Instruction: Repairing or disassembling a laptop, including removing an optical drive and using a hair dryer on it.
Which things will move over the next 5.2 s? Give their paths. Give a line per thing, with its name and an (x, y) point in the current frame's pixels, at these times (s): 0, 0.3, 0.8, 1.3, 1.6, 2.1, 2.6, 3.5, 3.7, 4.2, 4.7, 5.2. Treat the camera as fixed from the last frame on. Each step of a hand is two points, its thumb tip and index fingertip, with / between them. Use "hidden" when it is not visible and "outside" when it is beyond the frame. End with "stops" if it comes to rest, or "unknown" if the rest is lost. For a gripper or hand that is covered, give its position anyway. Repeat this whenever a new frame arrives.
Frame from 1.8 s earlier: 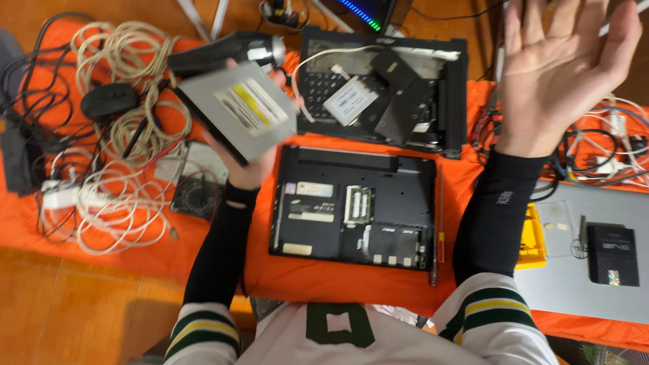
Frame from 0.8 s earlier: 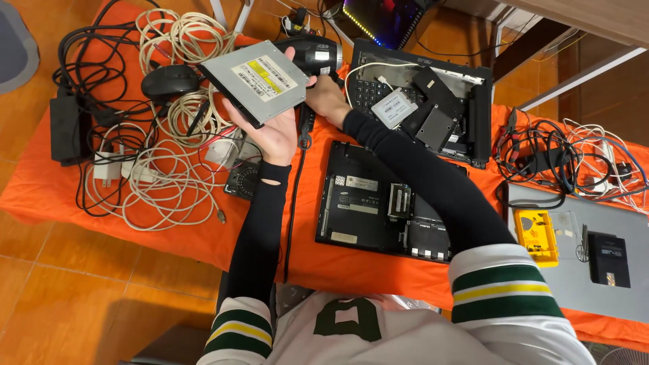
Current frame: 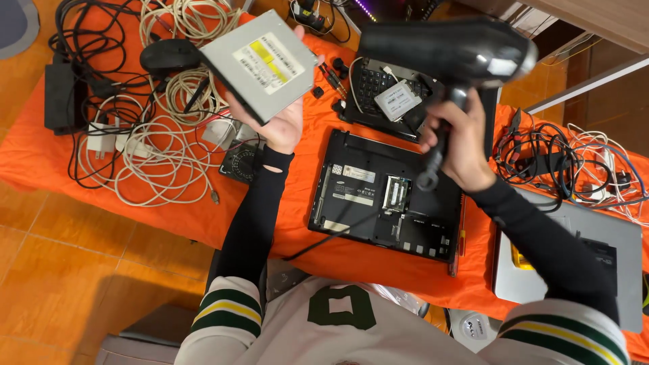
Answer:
silver laptop optical drive: (261, 66) (312, 75) (357, 94) (364, 106) (371, 99) (369, 99) (370, 94) (340, 113) (357, 112) (372, 112) (346, 117) (348, 118)
black hair dryer: (454, 56) (512, 119) (548, 158) (532, 151) (528, 151) (534, 143) (521, 146) stops
left hand: (217, 97)/(237, 34) (263, 87)/(324, 47) (329, 95)/(370, 72) (359, 135)/(365, 99) (370, 129)/(372, 79) (370, 134)/(371, 72) (375, 137)/(359, 71) (314, 124)/(336, 118) (341, 133)/(355, 106) (374, 148)/(360, 91) (330, 133)/(341, 115) (334, 135)/(340, 113)
right hand: (433, 107)/(442, 98) (484, 155)/(481, 150) (498, 187)/(501, 197) (482, 182)/(480, 188) (477, 182)/(475, 187) (484, 179)/(477, 190) (474, 186)/(473, 188) (475, 186)/(473, 173) (474, 187)/(472, 175) (473, 189)/(470, 178) (475, 187)/(474, 174) (474, 186)/(473, 174)

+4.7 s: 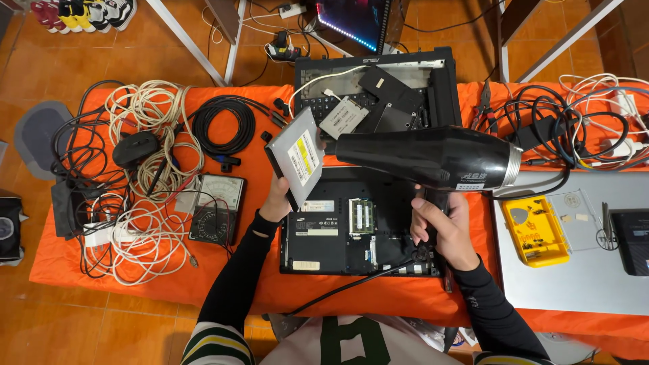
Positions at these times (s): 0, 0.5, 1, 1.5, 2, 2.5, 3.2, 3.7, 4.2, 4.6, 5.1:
left hand: (279, 181)/(296, 155) (281, 185)/(294, 154) (282, 185)/(294, 153) (285, 187)/(296, 154) (286, 186)/(295, 153) (290, 189)/(302, 148) (297, 195)/(304, 141) (294, 194)/(303, 142) (288, 193)/(295, 138) (297, 200)/(289, 135) (297, 203)/(293, 141)

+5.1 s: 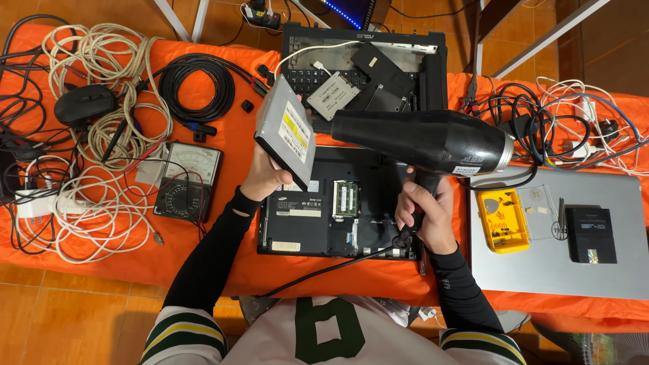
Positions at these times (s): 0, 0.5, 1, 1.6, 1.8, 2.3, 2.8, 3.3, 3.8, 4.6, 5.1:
silver laptop optical drive: (287, 131) (284, 128) (284, 128) (289, 133) (289, 135) (291, 138) (291, 156) (303, 167) (310, 150) (303, 136) (302, 137)
black hair dryer: (428, 142) (428, 144) (425, 147) (413, 154) (403, 159) (414, 161) (424, 158) stops
left hand: (287, 182)/(283, 114) (290, 178)/(279, 110) (290, 177)/(280, 111) (298, 182)/(269, 100) (303, 183)/(266, 99) (303, 183)/(268, 111) (250, 159)/(295, 152) (279, 185)/(316, 144) (302, 195)/(312, 123) (323, 181)/(285, 108) (323, 180)/(284, 113)
right hand: (411, 186)/(408, 171) (410, 188)/(407, 173) (409, 192)/(405, 176) (400, 197)/(396, 185) (391, 201)/(387, 191) (399, 206)/(394, 194) (405, 201)/(402, 188) stops

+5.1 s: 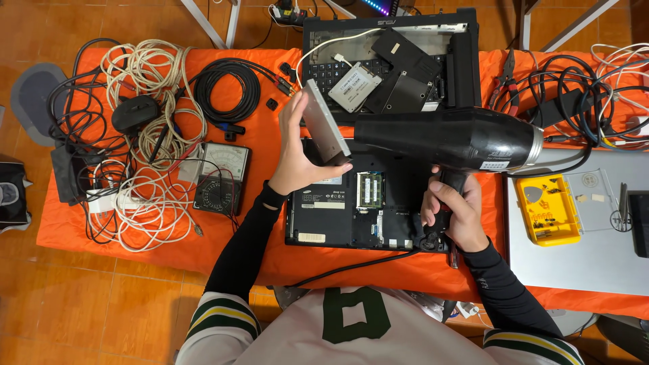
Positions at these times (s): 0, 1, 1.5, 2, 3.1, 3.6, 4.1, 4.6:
silver laptop optical drive: (324, 124) (305, 118) (299, 119) (299, 123) (297, 122) (298, 121) (297, 121) (277, 92)
left hand: (348, 166)/(305, 100) (335, 157)/(256, 92) (327, 156)/(312, 123) (330, 160)/(320, 135) (326, 157)/(316, 133) (326, 157)/(317, 134) (331, 153)/(278, 103) (299, 125)/(297, 110)

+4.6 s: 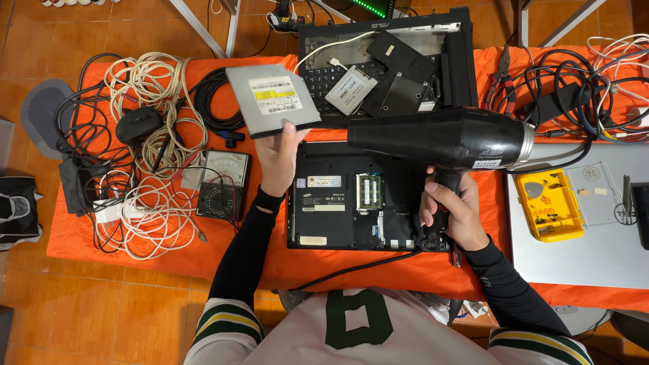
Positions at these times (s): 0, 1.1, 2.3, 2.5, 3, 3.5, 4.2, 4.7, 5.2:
silver laptop optical drive: (273, 99) (320, 106) (332, 132) (338, 136) (340, 134) (340, 134) (336, 132) (335, 128) (321, 111)
black hair dryer: (448, 139) (474, 130) (482, 135) (483, 135) (482, 135) (482, 135) (480, 133) (479, 132) (468, 136)
left hand: (295, 130)/(293, 116) (309, 139)/(296, 104) (324, 151)/(316, 133) (330, 154)/(325, 135) (328, 153)/(327, 134) (330, 153)/(327, 134) (328, 155)/(321, 137) (327, 156)/(314, 133) (315, 142)/(292, 113)
right hand: (432, 186)/(428, 171) (449, 175)/(444, 164) (455, 171)/(454, 175) (457, 169)/(455, 174) (457, 172)/(456, 173) (455, 171)/(454, 172) (455, 168)/(454, 171) (453, 167)/(452, 171) (445, 171)/(445, 173)

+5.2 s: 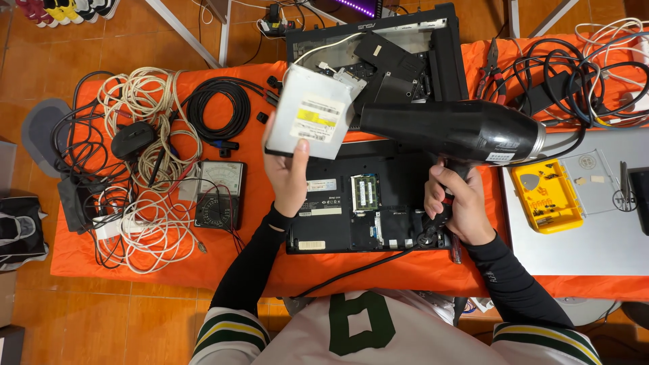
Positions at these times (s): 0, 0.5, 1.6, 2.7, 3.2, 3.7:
silver laptop optical drive: (309, 114) (283, 117) (304, 133) (305, 136) (318, 148) (318, 142)
black hair dryer: (458, 132) (451, 139) (448, 146) (448, 147) (446, 145) (451, 144)
left hand: (306, 146)/(281, 117) (281, 129)/(254, 102) (272, 147)/(322, 117) (252, 142)/(303, 125) (261, 144)/(331, 127) (307, 178)/(325, 133)
right hand: (437, 169)/(438, 170) (431, 178)/(434, 178) (426, 186)/(428, 185) stops

